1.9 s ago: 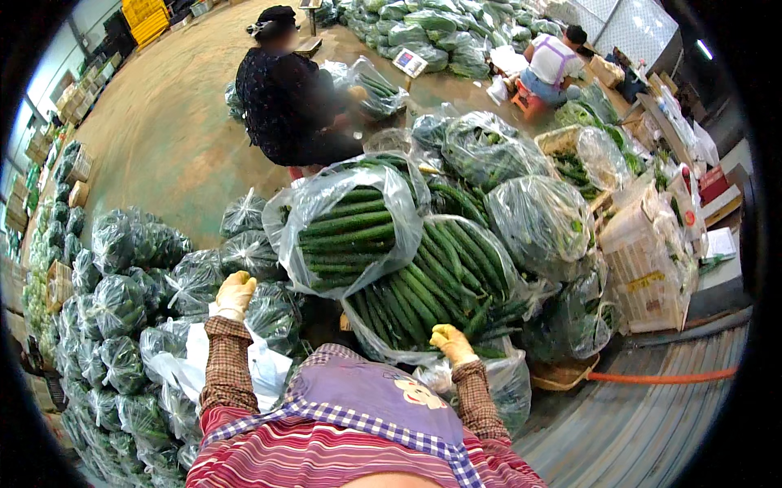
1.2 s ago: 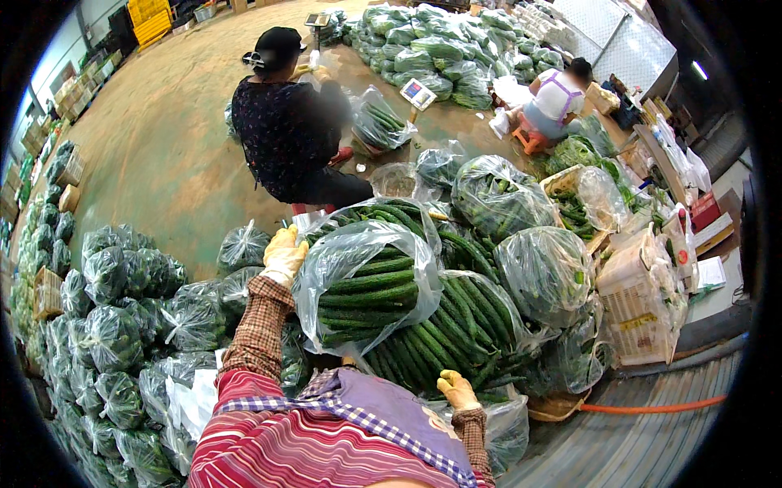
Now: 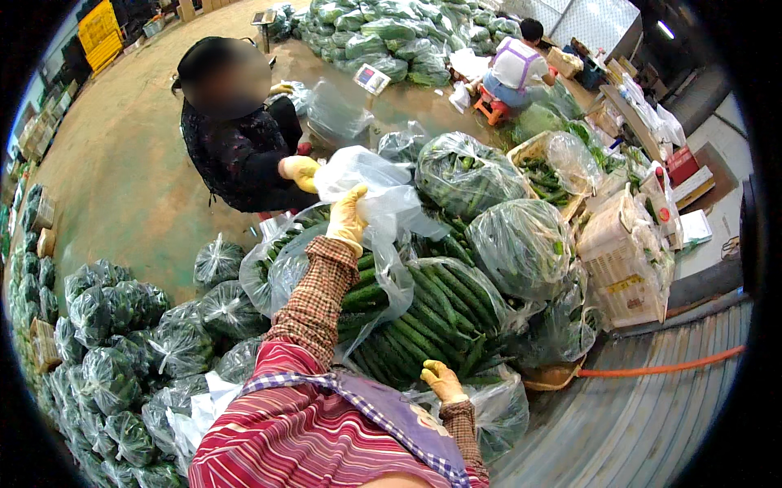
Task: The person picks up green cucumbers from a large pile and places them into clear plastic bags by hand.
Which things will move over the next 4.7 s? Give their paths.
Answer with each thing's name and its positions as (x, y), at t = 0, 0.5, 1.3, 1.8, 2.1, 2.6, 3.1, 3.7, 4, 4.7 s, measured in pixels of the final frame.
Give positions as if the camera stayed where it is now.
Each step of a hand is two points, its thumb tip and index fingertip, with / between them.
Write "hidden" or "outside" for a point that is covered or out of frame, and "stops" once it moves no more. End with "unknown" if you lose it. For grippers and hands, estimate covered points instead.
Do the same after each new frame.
clear plastic bag: (373, 195) (369, 336) (329, 453) (286, 481) outside outside outside outside outside outside
bunch of green cucumbers: hidden hidden hidden hidden hidden hidden hidden hidden (412, 333) (432, 371)
left hand: (361, 185)/(363, 182) (254, 392)/(261, 365) (207, 472)/(181, 462) outside outside outside outside outside (371, 450)/(359, 433) (409, 382)/(409, 368)
right hand: (423, 372)/(426, 364) (434, 329)/(412, 322) (420, 389)/(420, 390) (358, 379)/(372, 383) outside outside/(217, 483) outside (353, 437)/(349, 430) (422, 364)/(428, 332) (438, 411)/(459, 374)

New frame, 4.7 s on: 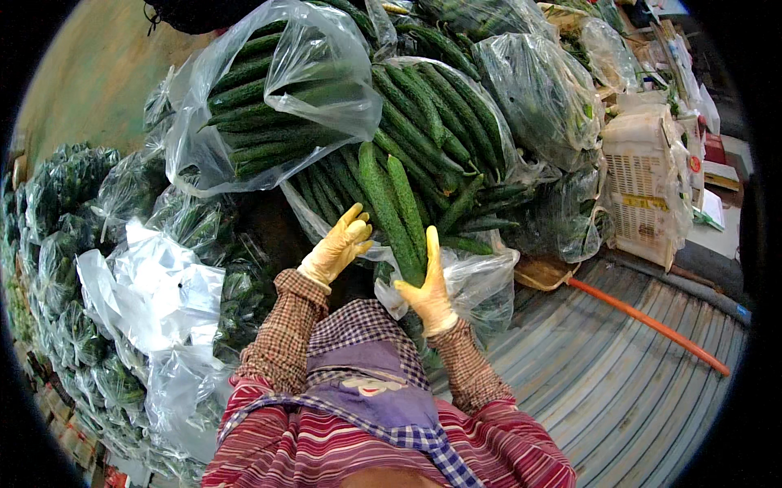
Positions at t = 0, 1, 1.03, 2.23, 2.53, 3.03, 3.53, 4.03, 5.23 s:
clear plastic bag: (186, 396) (186, 396) (186, 396) (186, 396) (186, 396) (186, 396) (186, 396) (203, 387) (186, 397)
bunch of green cucumbers: (395, 213) (324, 245) (328, 243) (379, 233) (364, 236) (298, 243) (232, 312) (223, 402) (188, 392)
left hand: (357, 225)/(364, 207) (327, 282)/(347, 231) (333, 280)/(351, 231) (384, 252)/(395, 205) (373, 268)/(381, 207) (336, 281)/(338, 221) (328, 332)/(219, 307) (267, 432)/(251, 463) (196, 429)/(164, 420)
right hand: (397, 279)/(434, 227) (473, 143)/(488, 118) (473, 145)/(489, 116) (459, 138)/(470, 110) (438, 137)/(460, 104) (481, 129)/(506, 94) (265, 342)/(233, 281) (232, 399)/(233, 386) (404, 214)/(404, 197)

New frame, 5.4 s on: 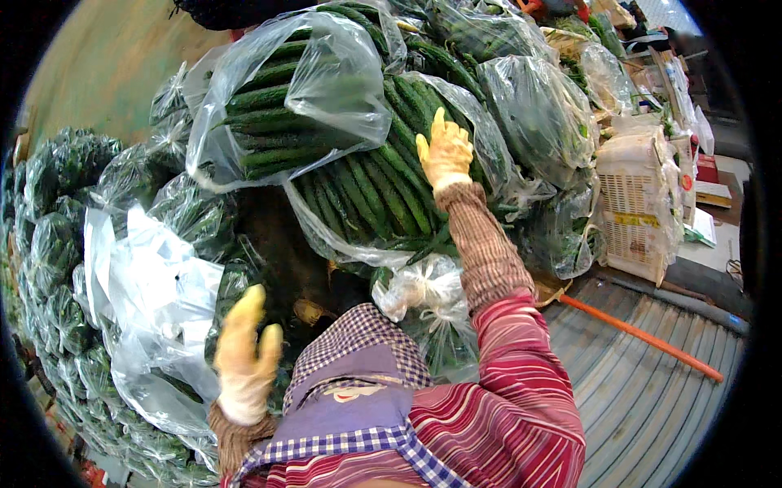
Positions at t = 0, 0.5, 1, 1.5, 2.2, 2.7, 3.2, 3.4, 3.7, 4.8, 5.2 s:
clear plastic bag: (165, 393) (165, 393) (165, 393) (165, 393) (165, 393) (165, 393) (165, 393) (165, 393) (165, 393) (169, 404) (175, 405)
bunch of green cucumbers: (418, 128) (436, 145) (410, 202) (441, 179) (389, 217) (381, 226) (347, 240) (210, 294) (191, 397) (173, 404) (173, 404)
left hand: (270, 330)/(258, 294) (410, 211)/(411, 203) (405, 212)/(381, 206) (420, 187)/(435, 180) (392, 220)/(394, 198) (370, 232)/(395, 208) (355, 261)/(340, 221) (287, 323)/(193, 289) (231, 415)/(193, 432) (231, 463)/(221, 458) (185, 449)/(166, 443)
right hand: (419, 139)/(440, 115) (461, 181)/(445, 188) (428, 174)/(452, 126) (441, 263)/(475, 216) (421, 230)/(440, 195) (449, 178)/(446, 187) (368, 286)/(350, 244) (268, 326)/(233, 286) (206, 384)/(192, 374) (157, 341)/(151, 320) (281, 276)/(273, 266)

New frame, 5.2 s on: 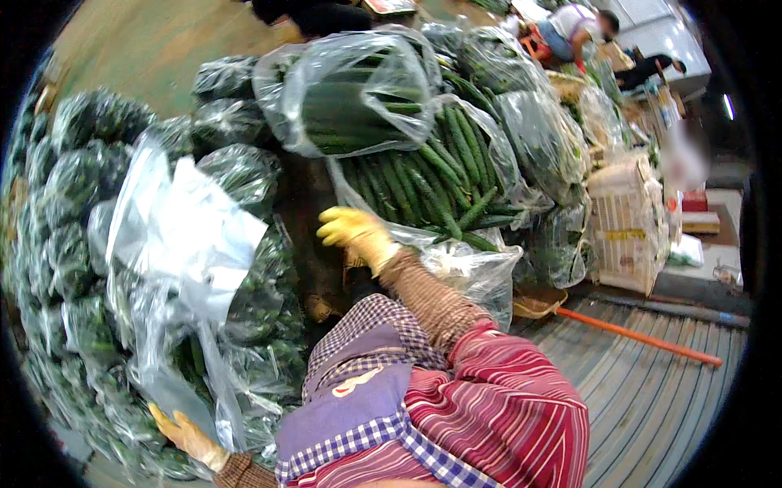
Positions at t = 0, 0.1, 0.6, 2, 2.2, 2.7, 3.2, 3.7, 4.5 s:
clear plastic bag: (177, 360) (185, 344) (219, 260) stops
bunch of green cucumbers: hidden hidden (440, 139) (361, 186) (355, 192) (312, 208) (309, 223) (332, 232) (384, 202)
green cucumber: hidden hidden hidden hidden hidden (369, 200) (400, 206) (391, 181) hidden
left hand: (176, 413)/(154, 404) (167, 358)/(144, 342) (337, 229)/(338, 201) (400, 153)/(410, 144) (387, 161)/(401, 154) (344, 194)/(359, 195) (340, 200)/(346, 186) (365, 219)/(364, 203) (396, 156)/(422, 164)
right hand: (331, 226)/(321, 221) (416, 184)/(414, 181) (439, 171)/(467, 160) (448, 183)/(456, 175) (455, 185)/(461, 175) (354, 223)/(364, 218) (403, 226)/(393, 226) (407, 202)/(408, 180) (435, 196)/(439, 187)

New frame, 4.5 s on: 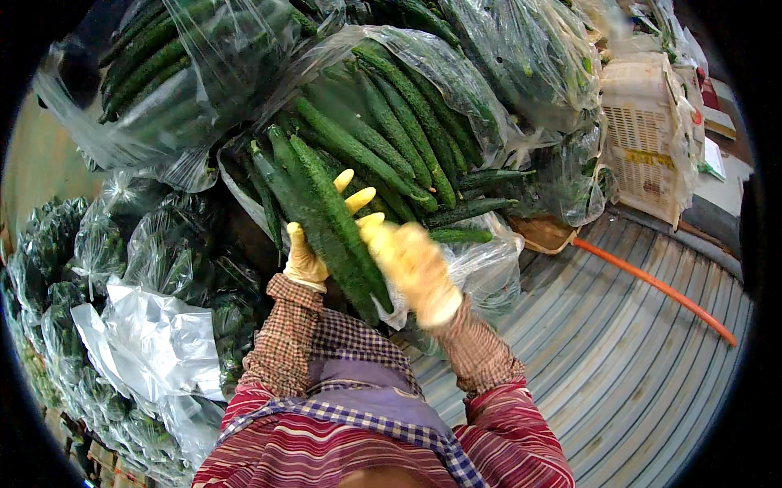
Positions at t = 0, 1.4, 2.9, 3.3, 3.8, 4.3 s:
clear plastic bag: (189, 425) (189, 425) (189, 425) (189, 425) (189, 425) (213, 461)
bunch of green cucumbers: (324, 222) (312, 224) (371, 238) (290, 303) (243, 401) (212, 429)
left hand: (286, 226)/(348, 175) (273, 249)/(342, 189) (418, 400)/(305, 398) (371, 438)/(297, 459) (255, 463)/(224, 453) (256, 474)/(237, 474)
right hand: (380, 236)/(385, 212) (437, 187)/(451, 159) (405, 353)/(328, 317) (307, 435)/(268, 411) (219, 443)/(225, 449) (113, 414)/(82, 385)

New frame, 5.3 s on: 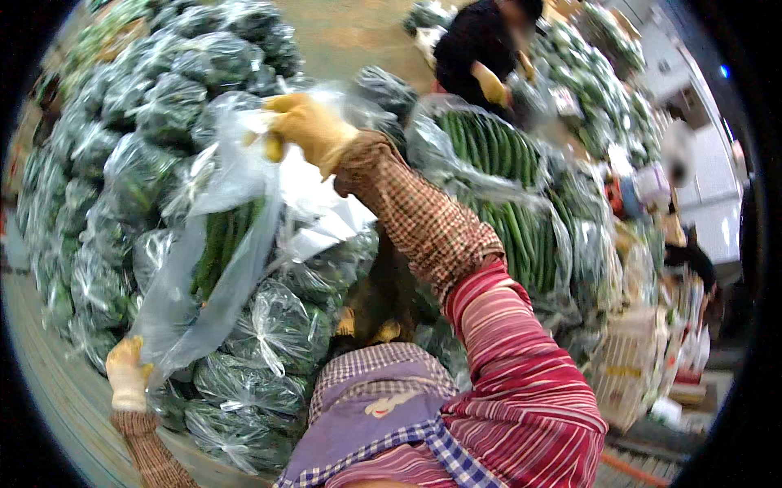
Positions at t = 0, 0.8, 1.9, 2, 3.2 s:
clear plastic bag: (214, 262) (233, 263) (534, 151) (530, 151) (490, 177)
bunch of green cucumbers: (224, 244) (284, 252) (574, 125) (566, 124) hidden
left hand: (148, 367)/(139, 335) (93, 311)/(80, 286) (548, 38)/(553, 46) (544, 46)/(548, 53) (409, 223)/(408, 229)
right hand: (264, 134)/(254, 132) (369, 198)/(364, 215) (651, 184)/(642, 172) (641, 181)/(631, 173) (433, 288)/(429, 285)

